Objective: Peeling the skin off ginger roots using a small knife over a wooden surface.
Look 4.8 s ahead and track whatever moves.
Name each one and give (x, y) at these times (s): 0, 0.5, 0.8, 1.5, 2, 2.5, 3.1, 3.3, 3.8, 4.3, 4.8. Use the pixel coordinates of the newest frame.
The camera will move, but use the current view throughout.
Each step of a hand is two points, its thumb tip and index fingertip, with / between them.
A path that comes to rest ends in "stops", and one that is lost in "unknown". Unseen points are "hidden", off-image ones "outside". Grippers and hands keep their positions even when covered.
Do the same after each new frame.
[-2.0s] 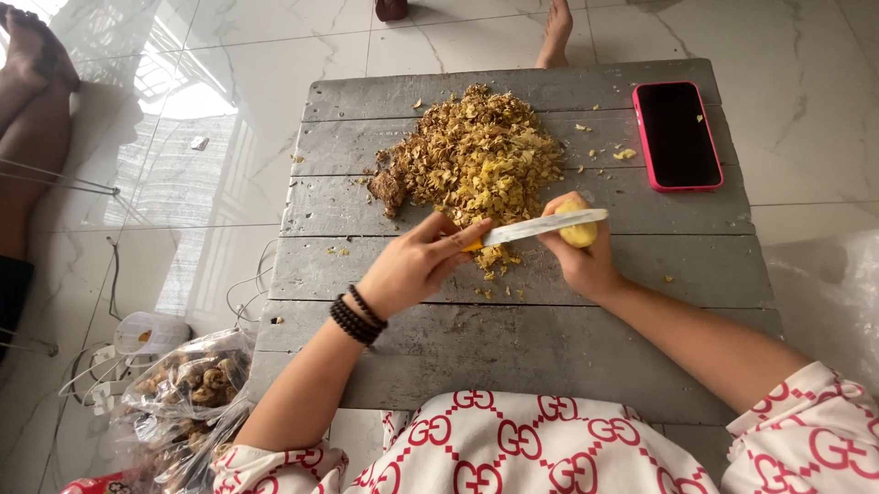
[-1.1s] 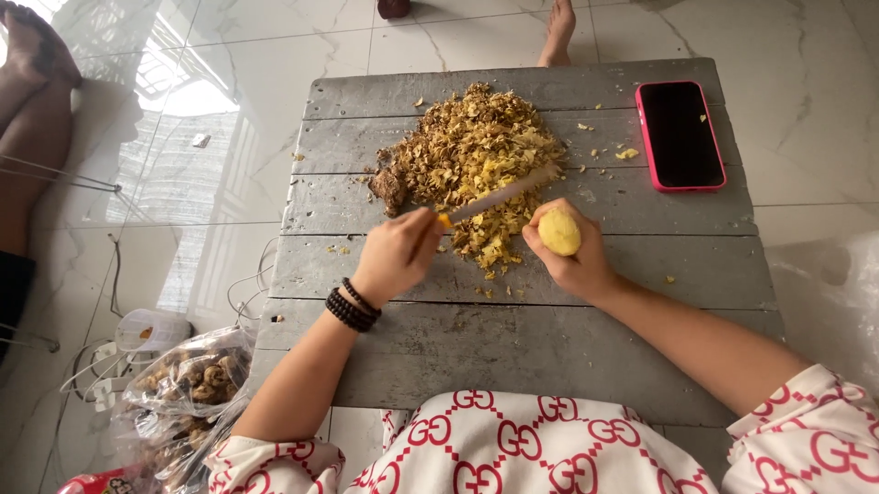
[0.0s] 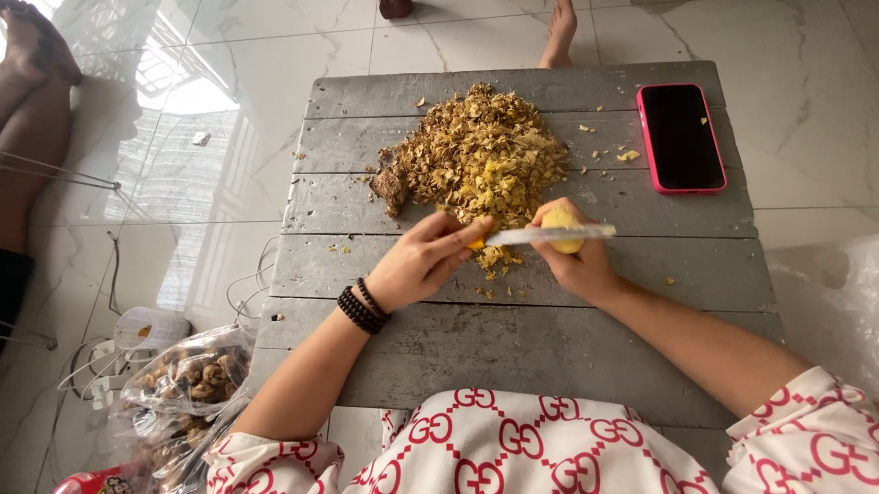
small knife with orange handle: (522, 236) (498, 232) (484, 227) (510, 236) (469, 234) (455, 215) (474, 223) (469, 207) (474, 212) (504, 233) (457, 214)
left hand: (465, 247)/(488, 223) (446, 237)/(466, 219) (435, 230)/(457, 211) (463, 247)/(464, 261) (421, 237)/(430, 245) (410, 219)/(422, 210) (429, 229)/(442, 218) (422, 222)/(434, 212) (427, 224)/(438, 213) (455, 243)/(461, 253) (412, 232)/(414, 227)

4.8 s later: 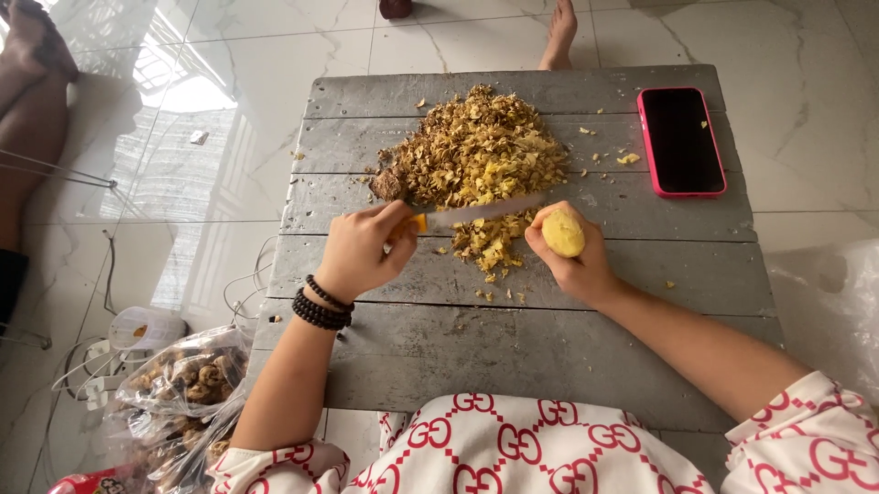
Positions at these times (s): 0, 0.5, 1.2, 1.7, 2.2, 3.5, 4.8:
small knife with orange handle: (459, 215) (455, 197) (439, 191) (478, 212) (457, 210) (535, 268) (536, 255)
peeled yellow ginger root: (562, 233) (554, 235) (554, 233) (556, 233) (553, 235) (546, 261) (555, 259)
left hand: (413, 233)/(416, 228) (421, 223)/(425, 214) (407, 212)/(401, 199) (438, 235)/(442, 227) (425, 220)/(437, 234) (497, 278)/(510, 222) (500, 278)/(516, 233)
right hand: (527, 233)/(532, 232) (521, 233)/(529, 232) (522, 233)/(529, 232) (522, 233)/(530, 231) (521, 234)/(528, 231) (512, 293)/(526, 260) (512, 273)/(526, 258)

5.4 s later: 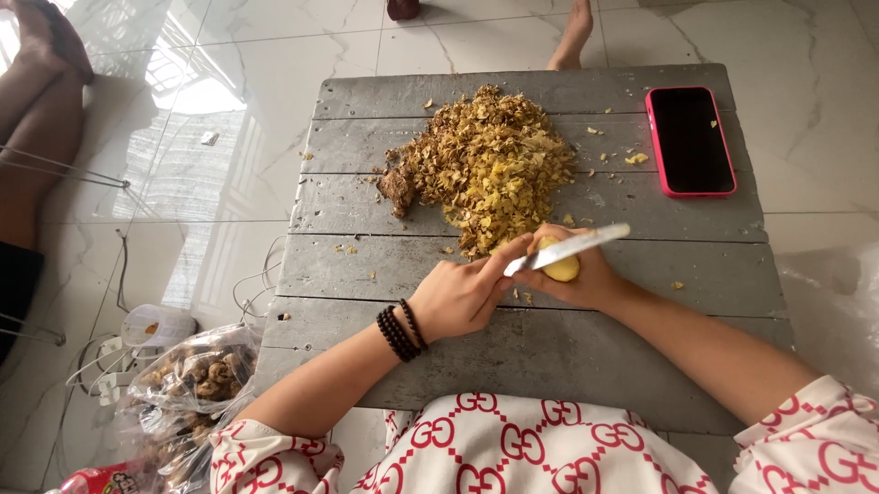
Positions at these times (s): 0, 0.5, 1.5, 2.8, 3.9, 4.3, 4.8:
small knife with orange handle: (541, 257) (538, 250) (536, 259) (529, 262) (527, 245) (523, 264) (523, 242)
peeled yellow ginger root: (558, 258) (558, 259) (553, 256) (543, 245) (548, 241) (541, 247) (547, 242)
left hand: (503, 281)/(525, 235) (503, 275)/(523, 226) (501, 277)/(521, 228) (493, 277)/(483, 272) (498, 272)/(473, 276) (492, 276)/(472, 283) (505, 272)/(481, 281)
right hand: (517, 277)/(530, 257) (520, 271)/(532, 261) (514, 278)/(531, 257) (512, 256)/(526, 237) (519, 256)/(536, 249) (511, 279)/(523, 243) (515, 254)/(531, 245)

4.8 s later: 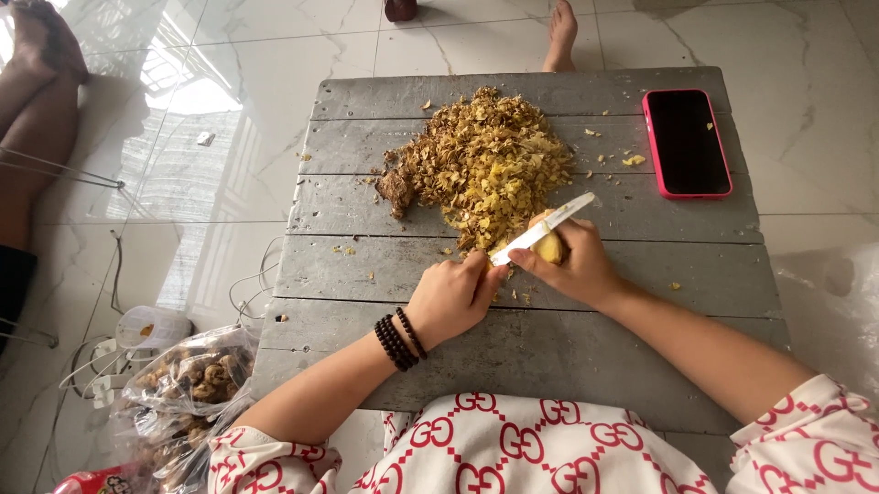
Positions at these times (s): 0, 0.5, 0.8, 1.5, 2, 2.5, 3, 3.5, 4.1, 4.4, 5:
small knife with orange handle: (522, 242) (523, 251) (522, 273) (523, 270) (522, 263) (524, 260) (524, 263) (525, 261) (525, 263) (523, 247) (524, 248)
left hand: (503, 271)/(480, 280) (493, 275)/(470, 282) (490, 285)/(468, 293) (491, 283)/(468, 289) (492, 279)/(468, 288) (496, 276)/(472, 290) (497, 278)/(473, 295) (497, 281)/(471, 293) (497, 278)/(474, 291) stops
right hand: (514, 253)/(530, 245) (511, 266)/(527, 245) (510, 283)/(524, 253) (511, 275)/(526, 251) (511, 273)/(527, 246) (512, 270)/(527, 245) (510, 273)/(526, 247) (511, 273)/(526, 248) (511, 273)/(528, 244) (511, 262)/(532, 243) (511, 264)/(533, 246)

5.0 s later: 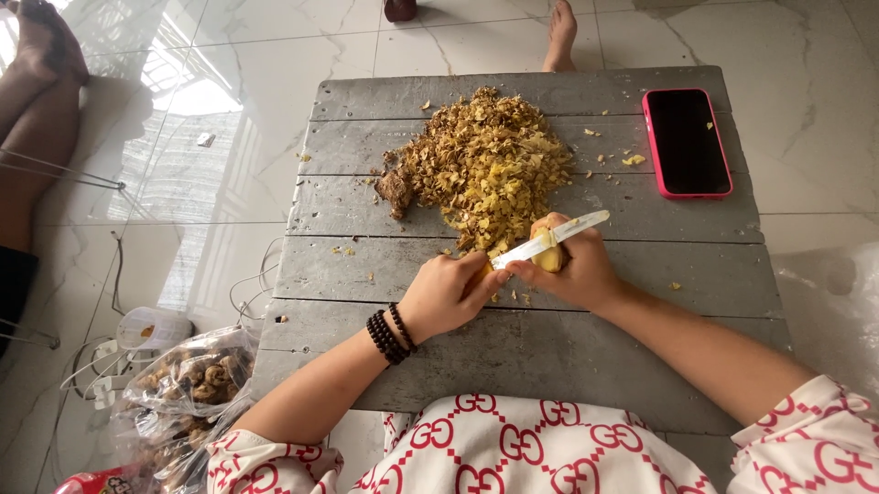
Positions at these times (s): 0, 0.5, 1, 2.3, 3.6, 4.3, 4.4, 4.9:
small knife with orange handle: (526, 250) (527, 253) (526, 266) (527, 262) (525, 280) (527, 282) (527, 273) (523, 275)
left hand: (503, 275)/(477, 291) (500, 276)/(475, 290) (496, 282)/(471, 289) (497, 280)/(474, 286) (495, 292)/(464, 301) (499, 289)/(471, 304) (500, 285)/(474, 297) (492, 288)/(469, 293)
right hand: (513, 266)/(534, 248) (515, 269)/(529, 245) (509, 277)/(523, 246) (515, 276)/(526, 252) (510, 291)/(520, 260) (511, 291)/(520, 256) (512, 286)/(523, 254) (511, 284)/(523, 255)

